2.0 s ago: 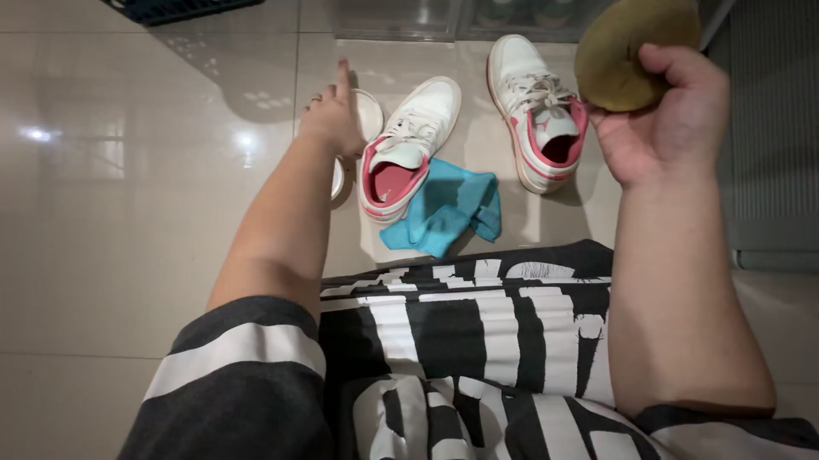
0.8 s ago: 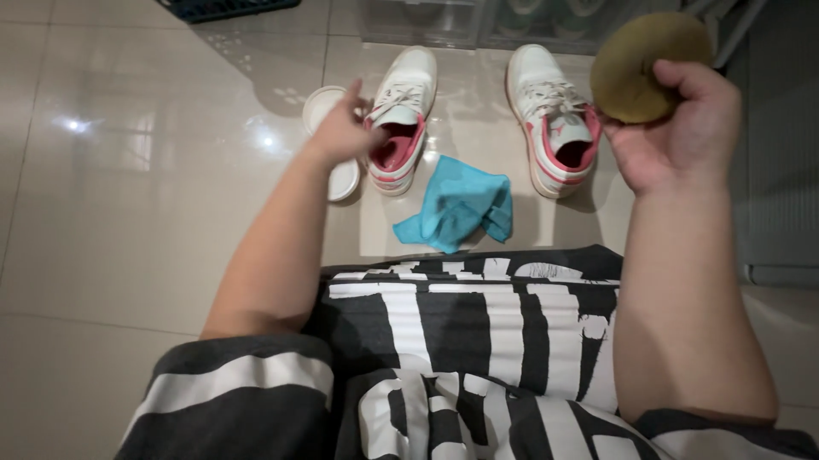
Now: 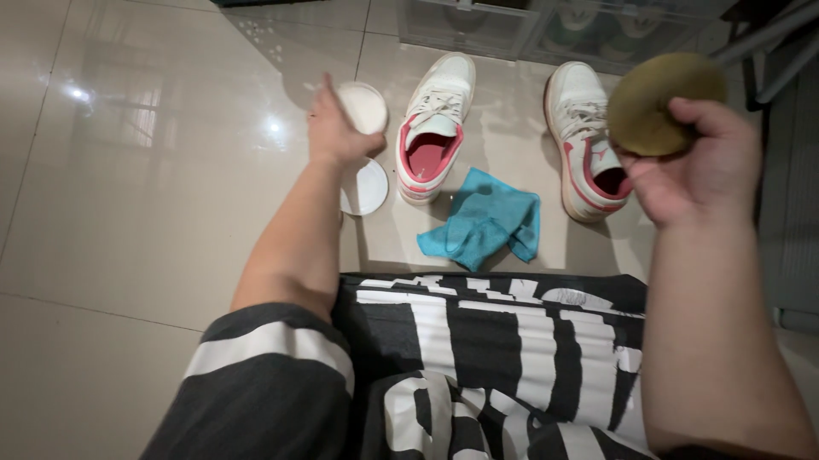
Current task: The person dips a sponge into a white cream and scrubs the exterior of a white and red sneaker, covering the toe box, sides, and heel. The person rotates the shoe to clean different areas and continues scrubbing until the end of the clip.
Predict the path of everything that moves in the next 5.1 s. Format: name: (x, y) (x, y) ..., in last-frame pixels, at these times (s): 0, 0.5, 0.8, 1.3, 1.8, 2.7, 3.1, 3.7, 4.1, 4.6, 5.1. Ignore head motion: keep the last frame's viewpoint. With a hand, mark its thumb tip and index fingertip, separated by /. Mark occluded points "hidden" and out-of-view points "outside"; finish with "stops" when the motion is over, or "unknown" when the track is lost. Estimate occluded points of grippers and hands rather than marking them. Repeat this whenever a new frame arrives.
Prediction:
round olive-yellow sponge: (663, 103) (632, 112) (621, 110) (569, 118) (512, 151) (538, 149) (515, 190) (530, 160) (530, 188) (536, 161) (531, 173)
white tub of cream: (360, 111) (455, 62) (469, 106) (487, 138) (506, 153) (516, 156) (506, 155) (513, 160) (507, 157) (512, 162) (494, 154)
left hand: (379, 136)/(317, 70) (444, 99)/(418, 42) (439, 133)/(456, 91) (440, 108)/(478, 87) (462, 116)/(503, 94) (480, 111)/(522, 95) (466, 109)/(511, 98) (483, 114)/(517, 104) (478, 110)/(511, 100) (483, 117)/(514, 109) (455, 113)/(490, 104)
right hand: (683, 104)/(671, 80) (656, 115)/(636, 84) (669, 106)/(626, 77) (573, 143)/(580, 94) (523, 178)/(503, 140) (551, 172)/(538, 134) (538, 200)/(508, 186) (538, 175)/(522, 145) (534, 189)/(518, 168) (544, 173)/(529, 142) (552, 166)/(537, 151)

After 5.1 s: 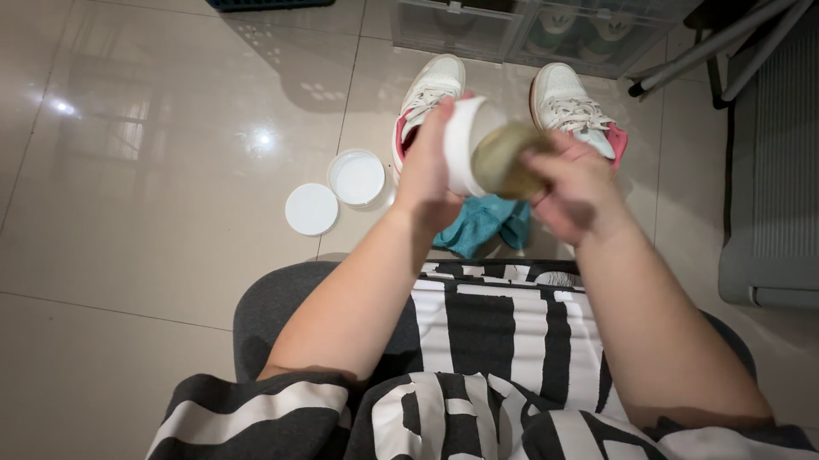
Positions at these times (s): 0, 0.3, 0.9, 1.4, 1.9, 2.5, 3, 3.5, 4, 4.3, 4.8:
round olive-yellow sponge: (512, 161) (537, 136) (516, 148) (566, 107) (689, 41) (719, 45) (713, 55) (707, 59) (780, 45) (814, 46) (784, 42)
white and red sneaker: (575, 120) (575, 120) (575, 120) (575, 120) (575, 120) (588, 119) (577, 138) (591, 143) (666, 43) (711, 35) (676, 30)
white tub of cream: (476, 146) (409, 104) (346, 108) (345, 99) stops
left hand: (437, 104)/(470, 96) (354, 81)/(409, 64) (310, 97)/(340, 90) (289, 76)/(322, 95) (558, 123)/(572, 120) (570, 128)/(603, 137) (548, 146)/(553, 153) (532, 124)/(559, 118) (548, 48)/(562, 47) (513, 86)/(549, 57) (521, 93)/(553, 73)
right hand: (530, 153)/(516, 140) (562, 133)/(542, 111) (537, 141)/(518, 122) (590, 101)/(567, 86) (724, 42)/(709, 10) (760, 43)/(746, 11) (756, 52)/(734, 30) (747, 59)/(725, 32) outside/(808, 34) outside (818, 51)/(795, 34)

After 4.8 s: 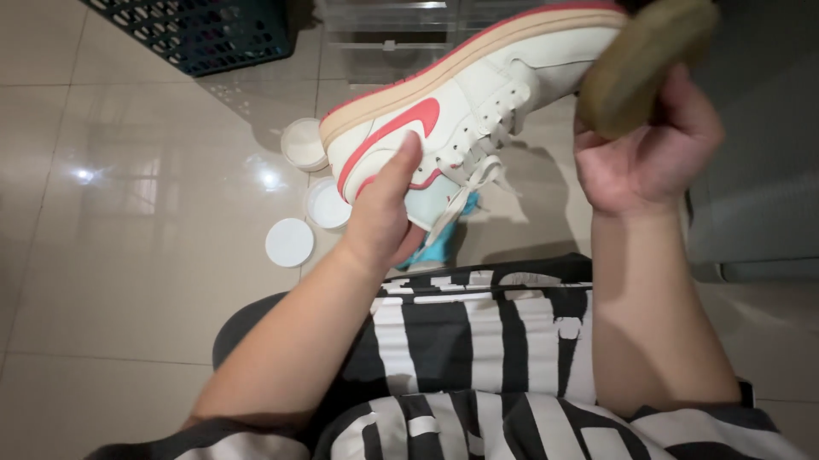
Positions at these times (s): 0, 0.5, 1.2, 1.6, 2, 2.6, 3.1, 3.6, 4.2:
round olive-yellow sponge: (644, 66) (563, 86) (470, 113) (475, 110) (557, 87) (447, 130) (502, 94) (459, 129) (498, 101)
white and red sneaker: (454, 120) (391, 143) (380, 165) (381, 167) (394, 160) (379, 155) (370, 159) (372, 169) (389, 171)
left hand: (412, 147)/(448, 119) (406, 164)/(428, 145) (459, 195)/(467, 186) (461, 198)/(465, 182) (443, 188)/(447, 164) (452, 189)/(450, 154) (449, 190)/(447, 161) stops
right hand: (672, 71)/(651, 59) (594, 84)/(567, 57) (491, 137)/(462, 98) (495, 132)/(462, 109) (563, 89)/(562, 60) (466, 153)/(432, 124) (505, 117)/(481, 85) (468, 150)/(440, 130) (513, 123)/(483, 101)

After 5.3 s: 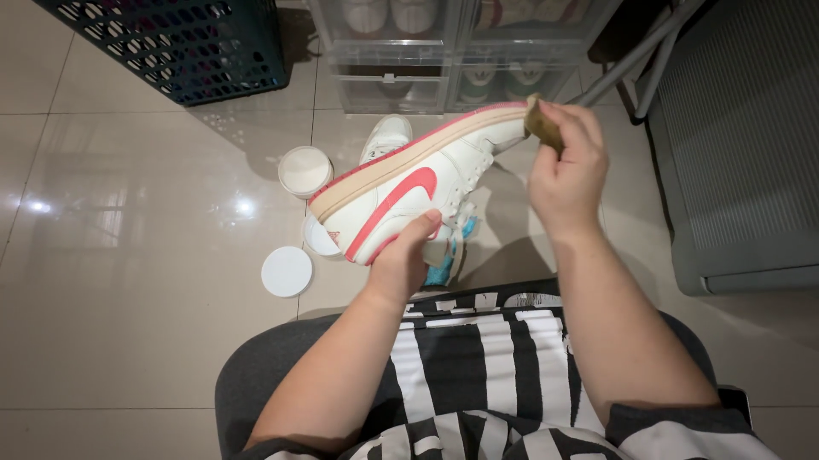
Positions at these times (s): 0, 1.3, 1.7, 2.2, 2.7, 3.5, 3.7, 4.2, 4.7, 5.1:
round olive-yellow sponge: (544, 125) (488, 141) (490, 136) (470, 178) (459, 167) (417, 202) (530, 151) (495, 159) (526, 145) (422, 180)
white and red sneaker: (417, 185) (411, 180) (408, 181) (403, 176) (412, 182) (408, 179) (412, 168) (404, 162) (402, 159) (407, 168)
left hand: (431, 218)/(427, 186) (427, 217)/(438, 194) (428, 216)/(443, 198) (429, 217)/(439, 190) (444, 223)/(452, 186) (453, 236)/(456, 198) (446, 223)/(447, 194) (436, 220)/(439, 190) (434, 217)/(430, 189) (450, 219)/(442, 180)
right hand: (553, 143)/(537, 106) (507, 175)/(484, 146) (514, 160)/(484, 135) (493, 195)/(453, 177) (486, 185)/(451, 165) (445, 217)/(415, 211) (541, 167)/(536, 148) (511, 182)/(488, 139) (529, 169)/(508, 145) (461, 207)/(408, 173)

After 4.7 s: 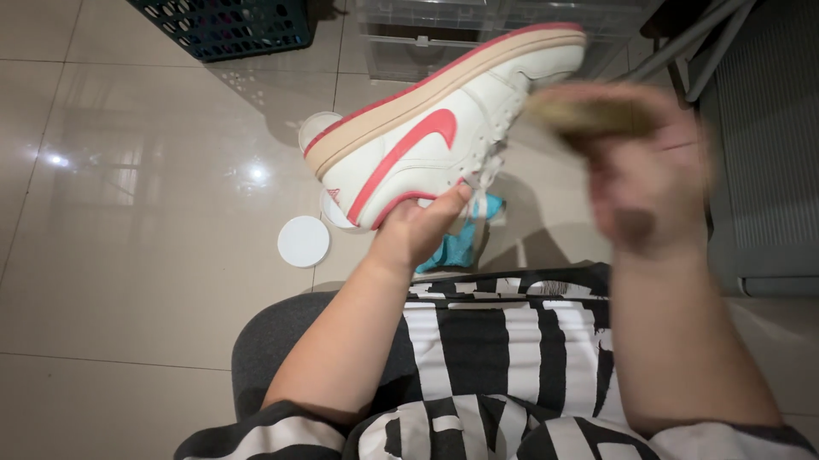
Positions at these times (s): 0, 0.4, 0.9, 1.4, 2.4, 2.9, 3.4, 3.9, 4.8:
round olive-yellow sponge: (589, 115) (463, 150) (439, 183) (486, 135) (430, 170) (434, 169) (421, 175) (438, 167) (479, 130)
white and red sneaker: (435, 130) (441, 139) (441, 145) (454, 155) (458, 148) (459, 152) (471, 150) (462, 152) (446, 156)
left hand: (465, 194)/(461, 165) (482, 197)/(477, 155) (495, 199)/(496, 165) (502, 200)/(509, 174) (508, 227)/(506, 164) (501, 211)/(500, 163) (511, 212)/(511, 171) (507, 204)/(508, 171) (491, 203)/(491, 169)
right hand: (586, 144)/(569, 113) (501, 182)/(450, 140) (465, 209)/(430, 181) (510, 160)/(477, 122) (467, 199)/(429, 165) (467, 195)/(432, 165) (472, 197)/(437, 160) (477, 201)/(437, 165) (496, 156)/(473, 130)

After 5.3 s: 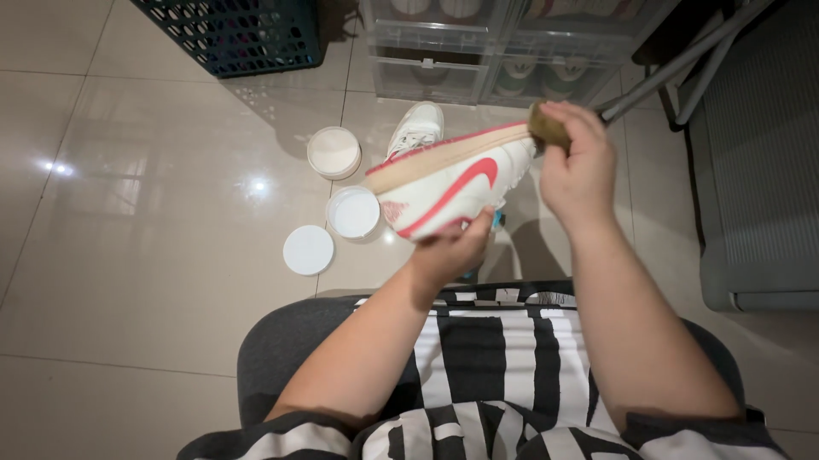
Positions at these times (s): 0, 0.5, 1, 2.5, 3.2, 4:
round olive-yellow sponge: (549, 126) (512, 142) (468, 180) (585, 116) (495, 159) (519, 141)
white and red sneaker: (454, 179) (440, 170) (438, 155) (443, 149) (451, 151) (451, 152)
left hand: (487, 214)/(494, 192) (471, 205)/(470, 174) (430, 191)/(464, 181) (459, 191)/(472, 167) (471, 204)/(483, 190) (470, 194)/(481, 179)
right hand: (560, 142)/(545, 107) (523, 163)/(497, 136) (494, 197)/(455, 175) (579, 134)/(596, 95) (501, 183)/(474, 164) (529, 173)/(500, 151)

